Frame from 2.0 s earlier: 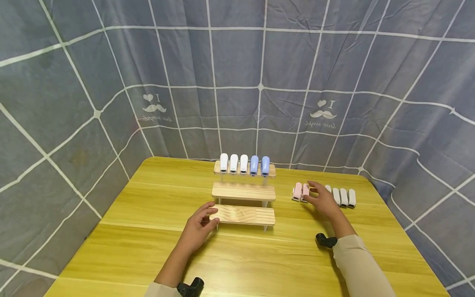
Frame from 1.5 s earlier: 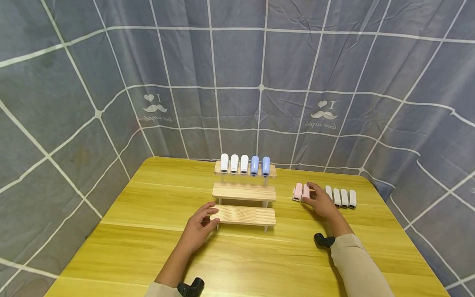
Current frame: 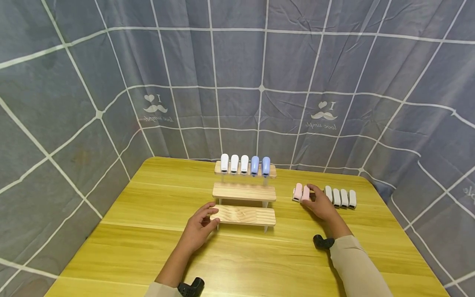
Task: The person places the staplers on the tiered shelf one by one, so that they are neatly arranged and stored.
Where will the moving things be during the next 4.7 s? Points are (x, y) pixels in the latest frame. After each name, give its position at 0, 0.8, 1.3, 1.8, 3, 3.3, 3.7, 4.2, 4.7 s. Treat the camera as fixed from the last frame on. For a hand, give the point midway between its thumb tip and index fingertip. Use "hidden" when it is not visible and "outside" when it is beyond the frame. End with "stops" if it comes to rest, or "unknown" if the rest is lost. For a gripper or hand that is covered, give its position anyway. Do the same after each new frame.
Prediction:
pink stapler: (306, 193) (307, 194) (309, 193) (306, 190) (271, 185) (261, 186) (248, 186) (238, 186) (231, 187)
right hand: (303, 192) (305, 193) (307, 192) (304, 189) (268, 185) (258, 185) (244, 186) (234, 185) (227, 187)

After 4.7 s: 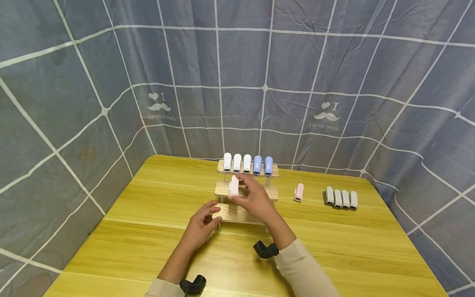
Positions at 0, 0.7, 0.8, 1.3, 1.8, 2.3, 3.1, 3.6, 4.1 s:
pink stapler: (234, 186) (228, 186) (227, 186) stops

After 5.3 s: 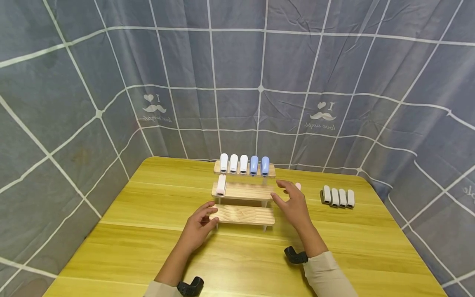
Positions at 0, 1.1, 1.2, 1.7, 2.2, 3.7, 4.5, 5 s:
pink stapler: (298, 186) (298, 186) (296, 190) (296, 190) (296, 189) (294, 188) (289, 189) (280, 190)
right hand: (271, 188) (295, 189) (295, 189) (295, 190) (294, 190) (292, 189) (287, 190) (277, 191)

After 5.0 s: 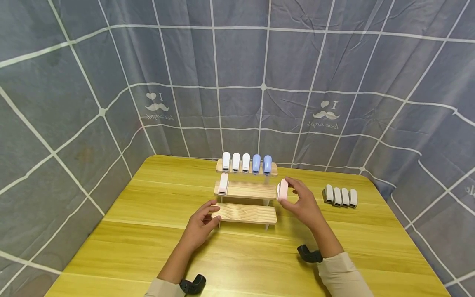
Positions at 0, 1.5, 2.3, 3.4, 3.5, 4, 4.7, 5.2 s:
pink stapler: (283, 190) (251, 191) (241, 189) (235, 187) stops
right hand: (280, 190) (248, 189) (237, 188) (232, 187) stops

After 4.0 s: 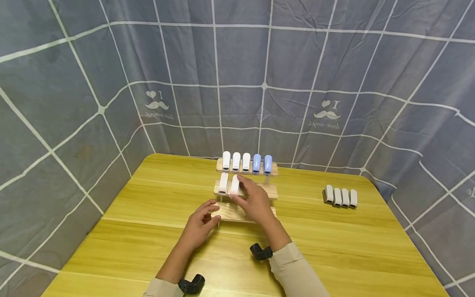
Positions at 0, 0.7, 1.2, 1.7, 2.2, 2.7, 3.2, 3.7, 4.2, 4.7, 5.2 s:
right hand: (232, 186) (231, 185) (231, 185) (231, 184) (231, 184) (231, 184) (232, 186) (241, 194) (273, 198) (311, 198) (336, 193)

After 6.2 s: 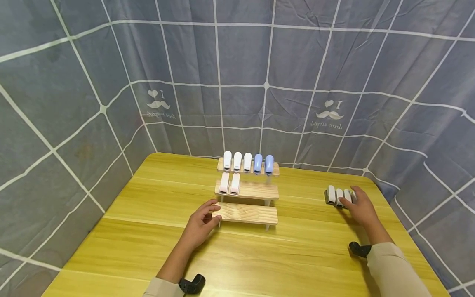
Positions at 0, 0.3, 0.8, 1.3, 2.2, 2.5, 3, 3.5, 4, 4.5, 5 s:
white and gray stapler: (353, 196) (354, 199) (350, 200) (346, 201) (346, 199) (346, 199) (346, 200) (348, 200) (346, 199) (340, 195) (325, 193)
white and gray stapler: (347, 196) (348, 197) (342, 197) (339, 196) (337, 197) (337, 197) (337, 197) (337, 197) (337, 197) (337, 197) hidden
white and gray stapler: (340, 196) (340, 196) (334, 196) (330, 194) stops
white and gray stapler: (331, 194) (331, 194) (326, 193) (323, 191) (322, 190) (322, 190) (322, 190) (322, 190) (322, 190) (322, 190) hidden
right hand: (345, 192) (345, 196) (341, 198) (340, 198) (344, 198) (343, 198) (344, 200) (345, 200) (342, 197) (336, 193) (321, 190)

